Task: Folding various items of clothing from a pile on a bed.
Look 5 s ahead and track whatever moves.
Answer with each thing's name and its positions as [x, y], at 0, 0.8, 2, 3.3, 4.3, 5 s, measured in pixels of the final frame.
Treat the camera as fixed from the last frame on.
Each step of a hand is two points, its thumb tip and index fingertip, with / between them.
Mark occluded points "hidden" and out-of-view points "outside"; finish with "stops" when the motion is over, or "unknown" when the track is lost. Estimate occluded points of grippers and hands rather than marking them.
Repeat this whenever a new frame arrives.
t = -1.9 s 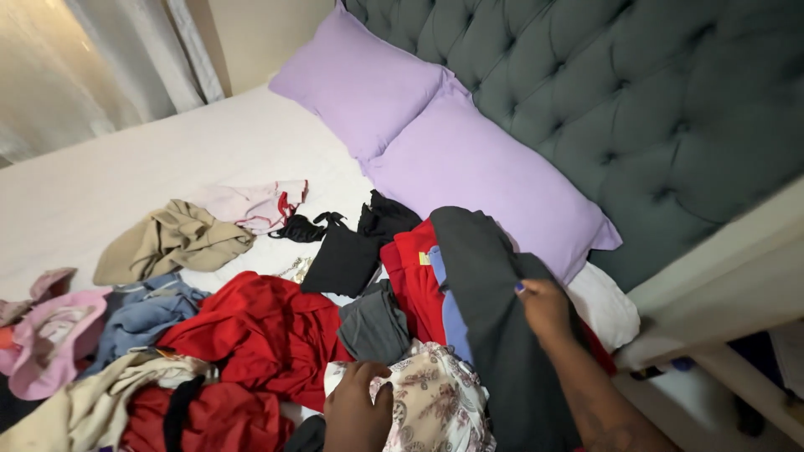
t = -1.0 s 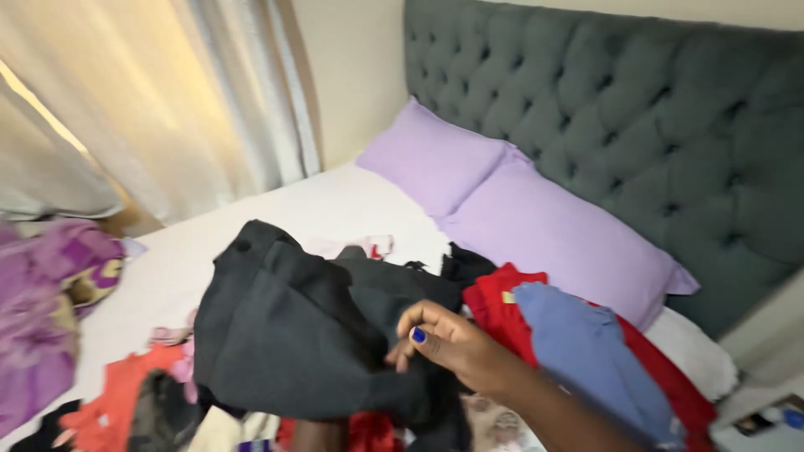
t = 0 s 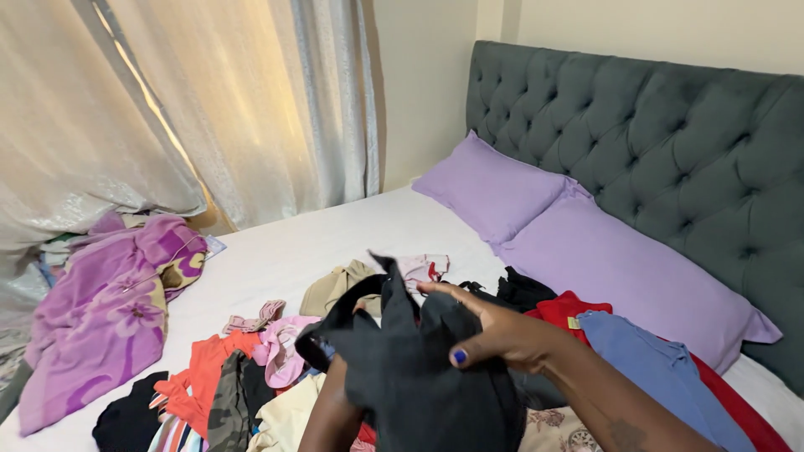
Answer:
black skirt with waistband: [415, 370] [419, 342] [406, 315] [308, 344] [358, 326] [342, 328]
left hand: [368, 348]/[381, 330] [354, 307]/[355, 280] [318, 289]/[220, 261] [207, 272]/[268, 278] [313, 281]/[314, 258] [316, 291]/[303, 256]
right hand: [459, 355]/[426, 291] [445, 295]/[431, 251] [454, 258]/[444, 234] [352, 280]/[333, 238] [369, 241]/[374, 219] [354, 287]/[340, 276]

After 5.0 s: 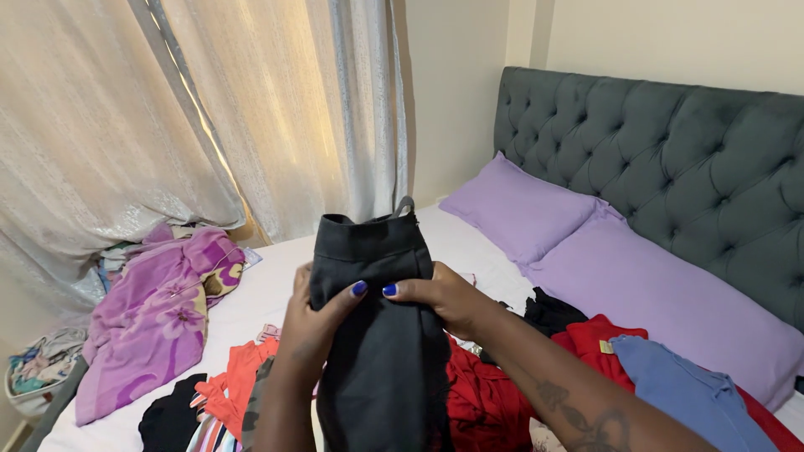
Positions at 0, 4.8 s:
black skirt with waistband: [381, 333] [374, 403]
left hand: [360, 296]/[344, 266] [341, 402]/[398, 378]
right hand: [394, 294]/[379, 284] outside/[370, 405]

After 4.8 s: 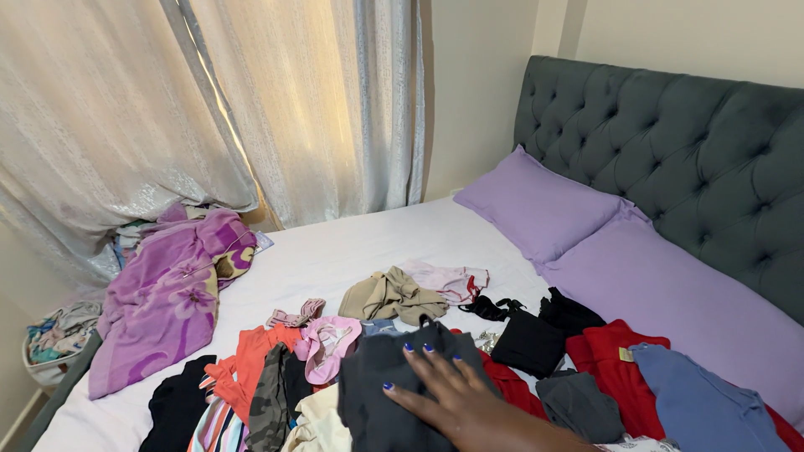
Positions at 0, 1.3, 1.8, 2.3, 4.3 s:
black skirt with waistband: [396, 389] [399, 351] [396, 354] [405, 357] outside
left hand: [363, 386]/[421, 366] [306, 312]/[347, 292] [280, 403]/[331, 378] [325, 345]/[378, 329] outside
right hand: [424, 442]/[392, 392] [450, 332]/[418, 337] [433, 328]/[457, 316] [474, 328]/[438, 334] outside

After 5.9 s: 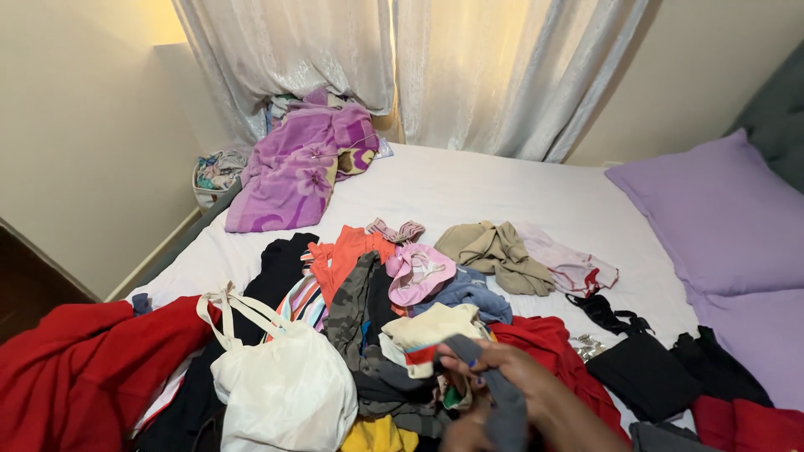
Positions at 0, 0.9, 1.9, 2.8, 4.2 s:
grey leggings: [496, 395] [564, 353] [480, 372] [661, 416] [803, 333]
left hand: [471, 442]/[473, 414] [539, 330]/[535, 317] [408, 308]/[472, 301] [651, 257]/[619, 250] outside/[650, 435]
right hand: [480, 366]/[453, 343] [554, 349]/[528, 343] [529, 312]/[518, 312] [692, 285]/[675, 239] outside

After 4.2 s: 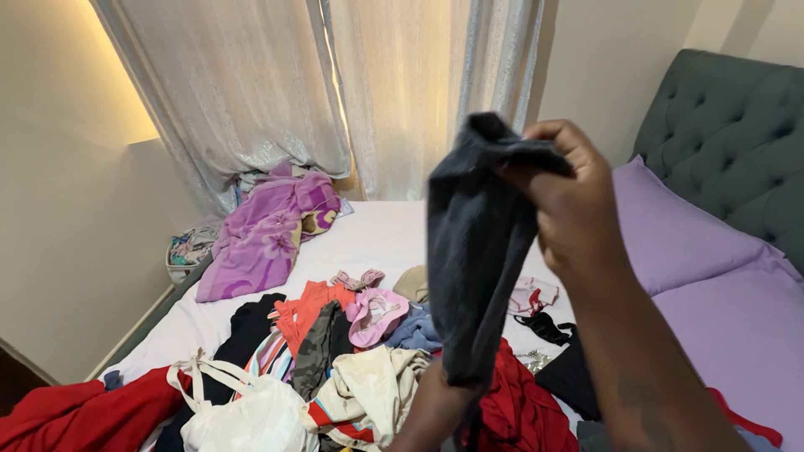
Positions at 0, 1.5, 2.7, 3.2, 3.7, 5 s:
grey leggings: [477, 257] [490, 356] [583, 404] [610, 403] outside [606, 429]
left hand: [479, 381]/[477, 365] [525, 340]/[514, 331] [603, 383]/[593, 351] [602, 370]/[575, 350] [531, 383]/[531, 387] [355, 426]/[360, 432]
right hand: [511, 168]/[523, 143] [482, 402]/[469, 374] [610, 341]/[606, 330] [628, 402]/[632, 363] outside [503, 382]/[508, 363]

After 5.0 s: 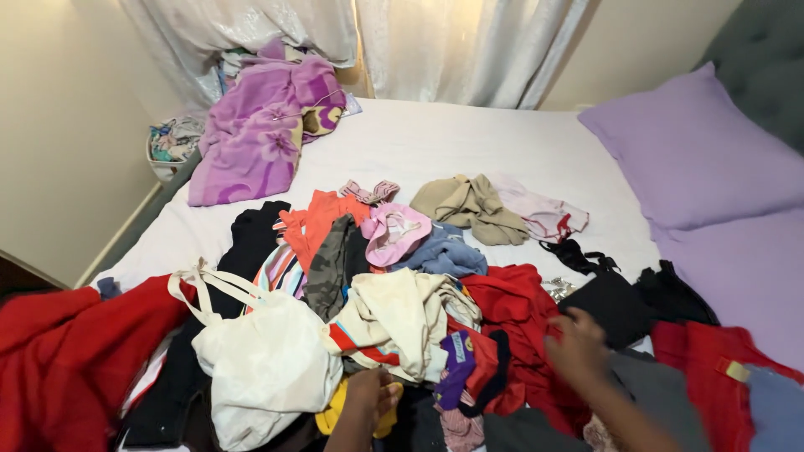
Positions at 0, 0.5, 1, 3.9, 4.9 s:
cream garment with red trim: [400, 320] [386, 319] [404, 301] [398, 285] [398, 285]
small black garment: [357, 257] [357, 257] [357, 257] [408, 313] [529, 338]
left hand: [384, 371]/[389, 375] [350, 344]/[355, 345] [445, 354]/[437, 326] [420, 300]/[432, 300] [509, 354]/[509, 317]
right hand: [549, 340]/[555, 321] [422, 363]/[420, 335] [413, 315]/[421, 299] [426, 346]/[416, 352] [590, 281]/[557, 253]

